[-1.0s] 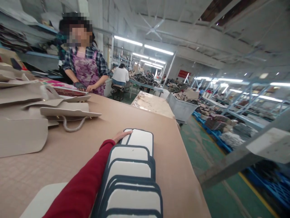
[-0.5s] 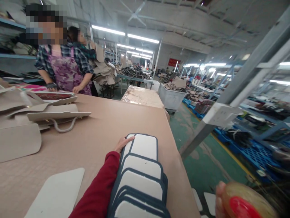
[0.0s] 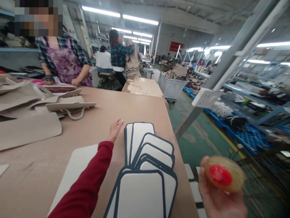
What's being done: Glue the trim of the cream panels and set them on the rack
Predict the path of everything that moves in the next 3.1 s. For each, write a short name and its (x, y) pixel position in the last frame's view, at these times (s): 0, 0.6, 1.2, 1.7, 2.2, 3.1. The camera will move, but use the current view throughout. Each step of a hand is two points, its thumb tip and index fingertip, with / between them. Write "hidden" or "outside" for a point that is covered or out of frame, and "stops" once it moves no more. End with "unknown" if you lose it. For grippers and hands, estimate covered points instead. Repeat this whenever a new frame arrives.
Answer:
glue squeeze bottle with red nozzle: (224, 174) outside outside hidden hidden hidden
cream panel with dark trim: (140, 196) outside outside hidden hidden hidden
right hand: (239, 180)/(223, 164) outside unknown

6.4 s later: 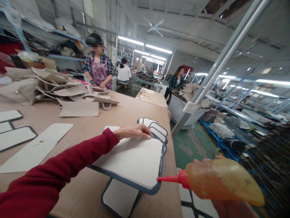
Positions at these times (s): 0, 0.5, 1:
cream panel with dark trim: (129, 159) (125, 153) (127, 159)
left hand: (152, 140)/(149, 141) (148, 131)/(145, 133) (144, 129)/(141, 131)

